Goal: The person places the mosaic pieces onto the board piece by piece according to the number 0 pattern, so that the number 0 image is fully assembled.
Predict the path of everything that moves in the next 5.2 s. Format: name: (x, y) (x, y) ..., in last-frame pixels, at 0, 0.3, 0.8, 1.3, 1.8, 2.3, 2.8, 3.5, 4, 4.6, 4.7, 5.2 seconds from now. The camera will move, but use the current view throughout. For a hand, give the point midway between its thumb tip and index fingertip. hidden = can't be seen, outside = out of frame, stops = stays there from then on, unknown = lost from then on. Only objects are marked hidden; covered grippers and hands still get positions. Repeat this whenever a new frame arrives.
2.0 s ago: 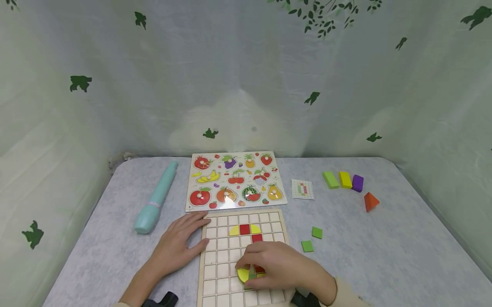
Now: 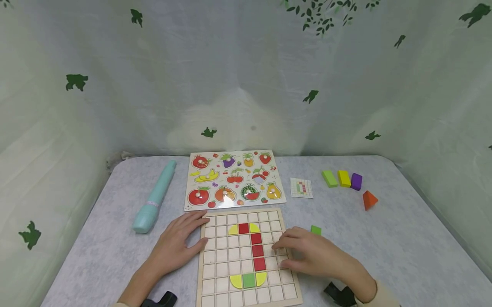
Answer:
green square mosaic piece: hidden (306, 266) (307, 266) (300, 259) (277, 256) (251, 258) (236, 268) stops
green square mosaic piece: (306, 244) (306, 244) (306, 244) (306, 244) (306, 244) (306, 244) (306, 244) (306, 244) (306, 244) (306, 245) (304, 244) (280, 241)
right hand: (269, 259) (287, 263) (296, 267) (288, 263) (266, 259) (241, 261) (227, 270) (242, 255) (279, 244) (296, 247) (294, 246) (271, 243)

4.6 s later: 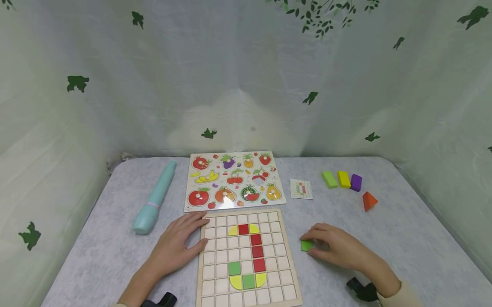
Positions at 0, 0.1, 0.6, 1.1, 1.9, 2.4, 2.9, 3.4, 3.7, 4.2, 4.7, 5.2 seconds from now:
green square mosaic piece: (306, 246) (304, 245) (280, 242) (245, 248) (234, 255) stops
green square mosaic piece: (316, 232) (316, 232) (316, 232) (316, 232) (316, 232) (316, 233) (316, 233) (315, 232) (312, 231) (294, 229) (270, 229) (250, 234)
right hand: (296, 248) (294, 247) (270, 243) (237, 250) (237, 254) (278, 241) (303, 237) (307, 234) (303, 233) (286, 230) (262, 230) (243, 235)

